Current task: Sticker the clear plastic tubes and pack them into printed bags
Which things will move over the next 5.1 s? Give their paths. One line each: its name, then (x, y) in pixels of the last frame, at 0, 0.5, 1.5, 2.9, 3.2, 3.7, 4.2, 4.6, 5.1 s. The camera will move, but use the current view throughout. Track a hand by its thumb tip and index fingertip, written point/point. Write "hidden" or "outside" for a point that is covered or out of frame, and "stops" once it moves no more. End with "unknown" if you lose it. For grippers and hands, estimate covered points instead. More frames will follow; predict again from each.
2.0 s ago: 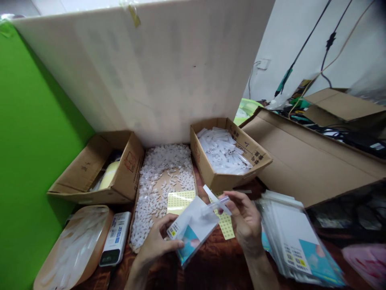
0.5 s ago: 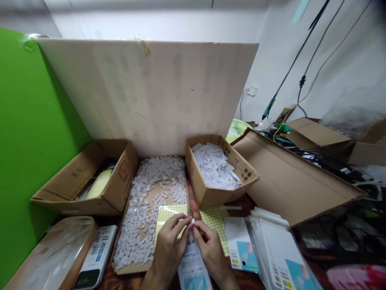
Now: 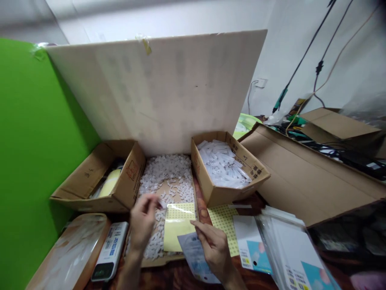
white and teal printed bag: (198, 256) (204, 239) (195, 231) (193, 230) (194, 234) (192, 234) (191, 235) (192, 235) (195, 238)
left hand: (156, 198)/(158, 202) (110, 169)/(112, 168) (173, 220)/(190, 199) (185, 252)/(184, 257) (186, 255)/(186, 263) (185, 251)/(186, 263) (184, 248)/(183, 266) (181, 243)/(182, 264) (193, 254)/(185, 261)
right hand: (199, 229)/(188, 223) (210, 216)/(203, 211) (192, 215)/(191, 209) (209, 253)/(209, 256) (207, 259)/(209, 259) (208, 252)/(211, 259) (204, 245)/(209, 262) (205, 241)/(211, 262) (210, 241)/(213, 259)

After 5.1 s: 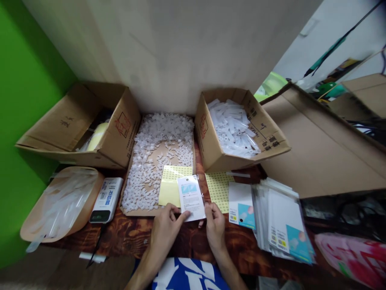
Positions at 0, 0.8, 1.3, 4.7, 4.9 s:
left hand: (188, 211)/(179, 215) (186, 209)/(186, 220) (188, 209)/(186, 222) (190, 193)/(190, 194) (190, 190)/(192, 192)
right hand: (206, 203)/(206, 216) (209, 200)/(208, 201) (202, 197)/(203, 191) (196, 195)/(196, 197) (194, 192)/(196, 197)

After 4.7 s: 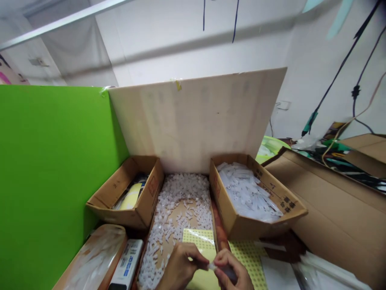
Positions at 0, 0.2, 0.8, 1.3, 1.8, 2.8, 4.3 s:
white and teal printed bag: (335, 282) (335, 282) (335, 282) (335, 282) (335, 282) (335, 282) outside
clear plastic tube with tool inside: (223, 271) (222, 265) (217, 245) (221, 245) (221, 253) (221, 264) (315, 281)
small white plastic cap: hidden hidden hidden (184, 223) (207, 251) (210, 263) hidden
left hand: (209, 261)/(210, 264) (210, 257)/(211, 260) (169, 219)/(172, 221) (184, 226)/(185, 227) (206, 249)/(206, 252) (209, 257)/(210, 276) outside
right hand: (216, 264)/(218, 270) (213, 259)/(217, 268) (211, 243)/(212, 244) (214, 245)/(215, 241) (214, 248)/(216, 251) (212, 254)/(218, 266) (304, 276)/(319, 278)

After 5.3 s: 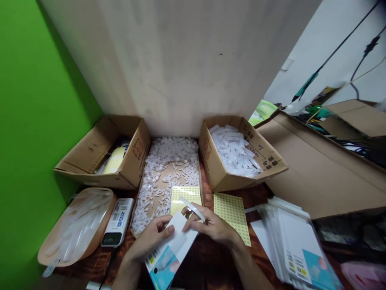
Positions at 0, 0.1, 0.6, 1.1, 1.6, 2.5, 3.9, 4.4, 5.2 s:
white and teal printed bag: (171, 251) (167, 249) (95, 283) (101, 257) (143, 239) (170, 207) (205, 241) (178, 205) (189, 205)
clear plastic tube: hidden hidden hidden (100, 194) (184, 191) hidden hidden hidden hidden
white peel-off strip: (194, 210) (185, 202) (109, 212) (127, 206) (176, 193) hidden hidden hidden hidden
left hand: (176, 227)/(182, 225) (170, 223)/(176, 220) (127, 251)/(121, 234) (124, 243)/(128, 228) (158, 221)/(167, 212) (177, 203)/(175, 193) (99, 142)/(98, 139) (184, 209)/(179, 191) (182, 217)/(182, 216)
right hand: (188, 220)/(184, 228) (182, 211)/(180, 219) (88, 227)/(88, 224) (98, 198)/(104, 193) (190, 181)/(185, 182) (194, 192)/(188, 184) (197, 201)/(189, 200) (192, 204)/(180, 200) (204, 210)/(202, 213)

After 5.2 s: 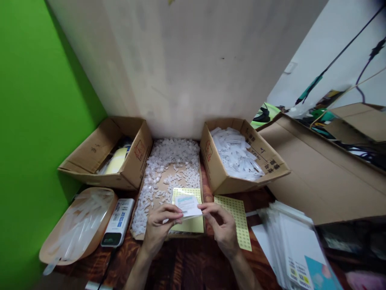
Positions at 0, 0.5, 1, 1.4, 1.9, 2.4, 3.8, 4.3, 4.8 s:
white and teal printed bag: (189, 207) (191, 219) (190, 223) (187, 224) (186, 224) (186, 225) (217, 249) hidden hidden
left hand: (182, 219)/(182, 218) (182, 238)/(181, 241) (185, 245)/(183, 247) (182, 244)/(181, 249) (180, 241)/(182, 250) (180, 237)/(181, 251) (206, 257)/(203, 272) (196, 223)/(195, 235) (161, 206)/(166, 203)
right hand: (205, 212)/(202, 215) (205, 236)/(205, 242) (204, 242)/(207, 245) (202, 244)/(203, 244) (201, 237)/(203, 247) (199, 233)/(203, 249) (224, 243)/(216, 238) unknown

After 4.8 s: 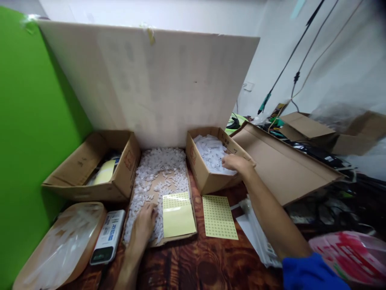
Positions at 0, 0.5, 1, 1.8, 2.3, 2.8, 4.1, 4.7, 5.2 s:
clear plastic tube with tool inside: hidden (221, 163) (181, 209) (185, 211) (190, 201) (187, 205) (197, 217) hidden hidden
small white plastic cap: hidden (162, 201) (174, 210) (179, 212) hidden hidden hidden hidden hidden
left hand: (154, 212)/(158, 209) (162, 203)/(161, 203) (173, 208)/(173, 210) (181, 211)/(178, 215) (160, 189)/(162, 187) (176, 200)/(174, 204) (188, 218)/(193, 219) (191, 216)/(195, 205) (204, 221)/(210, 222)
right hand: (218, 158)/(220, 157) (213, 165)/(212, 163) (178, 210)/(175, 213) (182, 210)/(187, 217) (186, 199)/(184, 202) (186, 205)/(183, 204) (194, 212)/(194, 218) (259, 220)/(268, 221) (262, 221)/(263, 229)

